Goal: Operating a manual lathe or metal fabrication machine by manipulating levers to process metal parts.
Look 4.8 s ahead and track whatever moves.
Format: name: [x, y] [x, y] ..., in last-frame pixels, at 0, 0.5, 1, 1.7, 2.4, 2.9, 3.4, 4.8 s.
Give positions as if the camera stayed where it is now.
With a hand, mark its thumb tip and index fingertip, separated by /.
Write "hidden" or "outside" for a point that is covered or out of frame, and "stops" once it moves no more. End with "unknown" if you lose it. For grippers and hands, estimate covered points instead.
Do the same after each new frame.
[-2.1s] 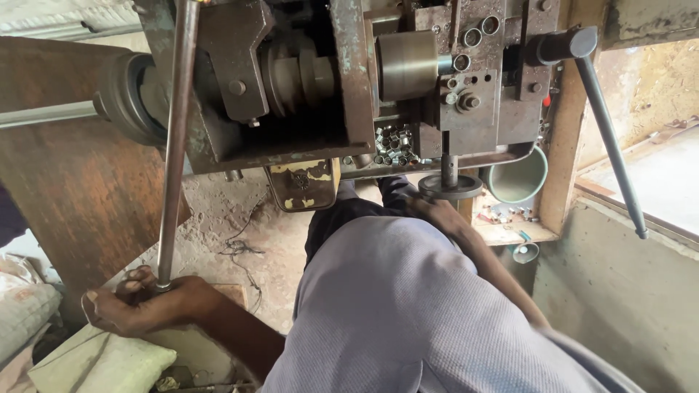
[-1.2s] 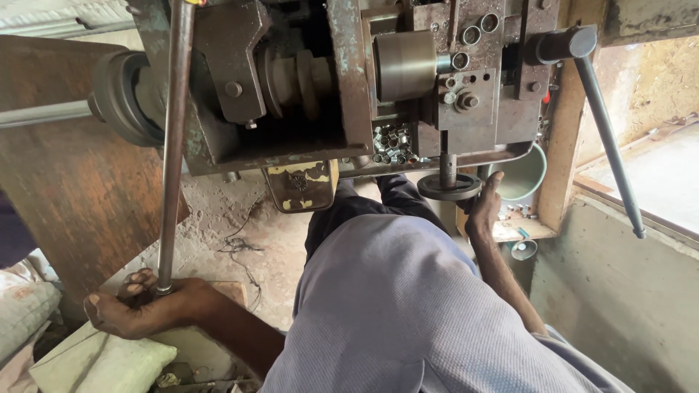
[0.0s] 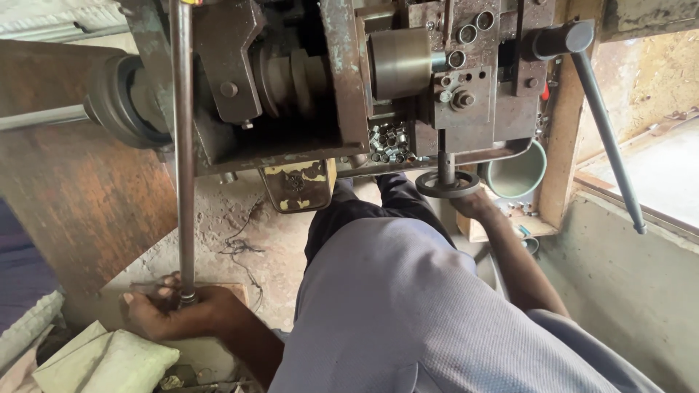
long steel lever: [185, 148] [170, 146] [174, 147] [174, 147] [186, 148] [171, 147] [171, 148] [175, 143]
left hand: [163, 281]/[136, 297] [129, 275]/[91, 299] [126, 294]/[101, 290] [119, 310]/[108, 286] [161, 279]/[131, 299] [112, 315]/[98, 285] [104, 312]/[106, 286] [129, 285]/[96, 290]
right hand: [441, 190]/[431, 182] [463, 186]/[460, 177] [501, 179]/[466, 184] [449, 188]/[440, 200] [445, 188]/[431, 184] [440, 194]/[433, 187] [502, 177]/[468, 193] [434, 188]/[425, 188]

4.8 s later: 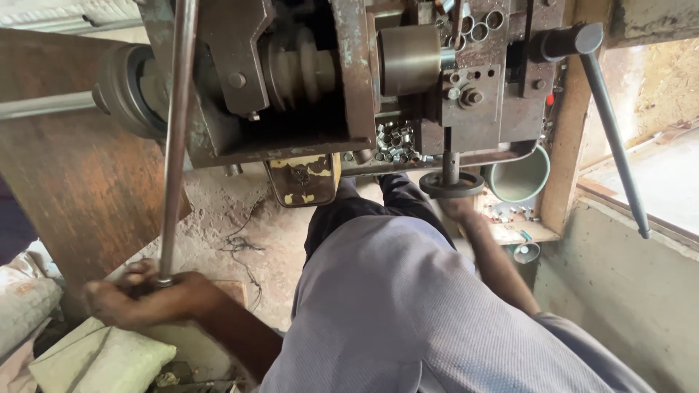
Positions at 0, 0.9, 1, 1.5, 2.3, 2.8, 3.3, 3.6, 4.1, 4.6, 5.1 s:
left hand: [127, 281]/[94, 285] [114, 305]/[101, 282] [96, 301]/[102, 282] [126, 290]/[101, 288] [141, 273]/[106, 297] [118, 305]/[103, 284] [105, 310]/[98, 283] [118, 301]/[101, 287] [126, 283]/[100, 285] [136, 273]/[107, 292] [104, 304]/[94, 282]
right hand: [433, 189]/[424, 188] [496, 177]/[463, 187] [497, 177]/[465, 191] [462, 182]/[450, 191] [431, 190]/[423, 183] [423, 196]/[419, 199] [498, 175]/[464, 193] [497, 174]/[464, 192] [452, 193]/[447, 189] [437, 193]/[426, 187] [425, 198]/[424, 198]

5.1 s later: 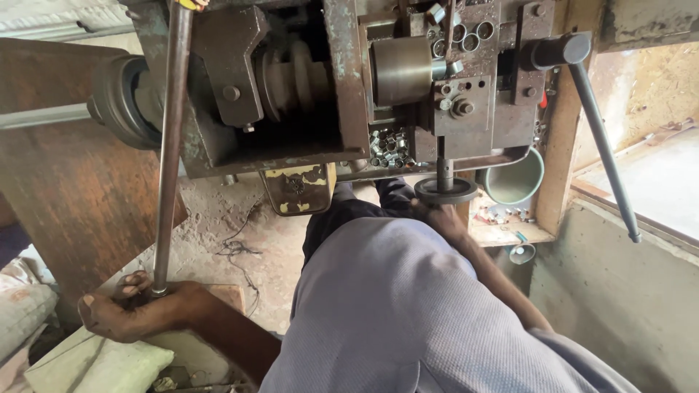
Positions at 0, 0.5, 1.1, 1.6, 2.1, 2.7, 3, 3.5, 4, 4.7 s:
long steel lever: [170, 148] [171, 150] [168, 147] [178, 148] [169, 147] [168, 150] [169, 147] [174, 145] [187, 147] [169, 147]
left hand: [102, 310]/[91, 288] [117, 301]/[98, 293] [118, 285]/[88, 296] [152, 276]/[117, 295] [119, 298]/[92, 288] [119, 293]/[90, 298] [117, 294]/[94, 294] [131, 278]/[93, 294] [160, 278]/[135, 293] [116, 288]/[96, 293]
right hand: [424, 200]/[423, 199] [496, 180]/[463, 191] [409, 195]/[413, 206] [424, 196]/[419, 197] [461, 200]/[459, 189] [495, 179]/[460, 184] [497, 177]/[467, 196] [424, 185]/[425, 190] [433, 189]/[428, 186] [440, 199]/[432, 197]

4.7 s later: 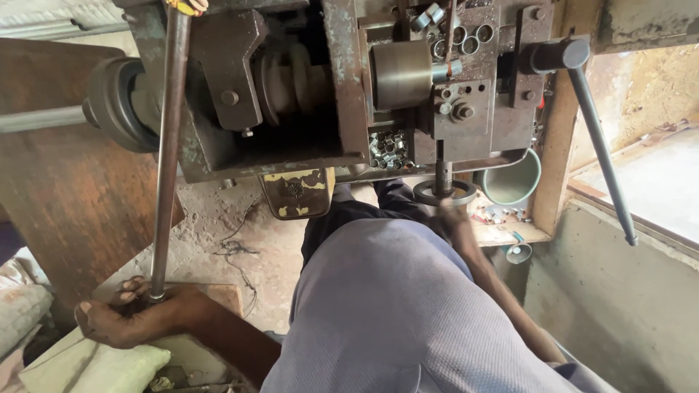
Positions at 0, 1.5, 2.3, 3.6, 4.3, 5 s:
long steel lever: [168, 152] [183, 153] [172, 153] stops
left hand: [115, 294]/[95, 300] [156, 284]/[127, 302] [120, 298]/[94, 300] [128, 291]/[99, 301] [119, 309]/[97, 298] [114, 312]/[97, 298]
right hand: [439, 203]/[431, 200] [425, 200]/[428, 185] [462, 200]/[444, 206] [433, 215]/[425, 212] [450, 198]/[446, 195] [501, 184]/[466, 193]

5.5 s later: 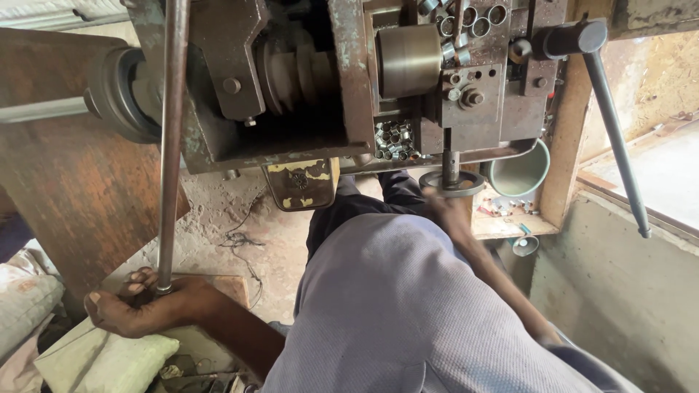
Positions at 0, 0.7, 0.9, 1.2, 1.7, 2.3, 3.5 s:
left hand: [124, 290]/[104, 288] [133, 280]/[107, 298] [123, 286]/[92, 291] [119, 291]/[89, 290] [112, 304]/[98, 287] [125, 291]/[100, 293] [115, 294]/[93, 283]
right hand: [435, 186]/[429, 196] [433, 186]/[427, 182] [432, 200]/[433, 193] [431, 194]/[430, 193] [505, 175]/[469, 184] [427, 188]/[425, 204] [428, 192]/[424, 194]

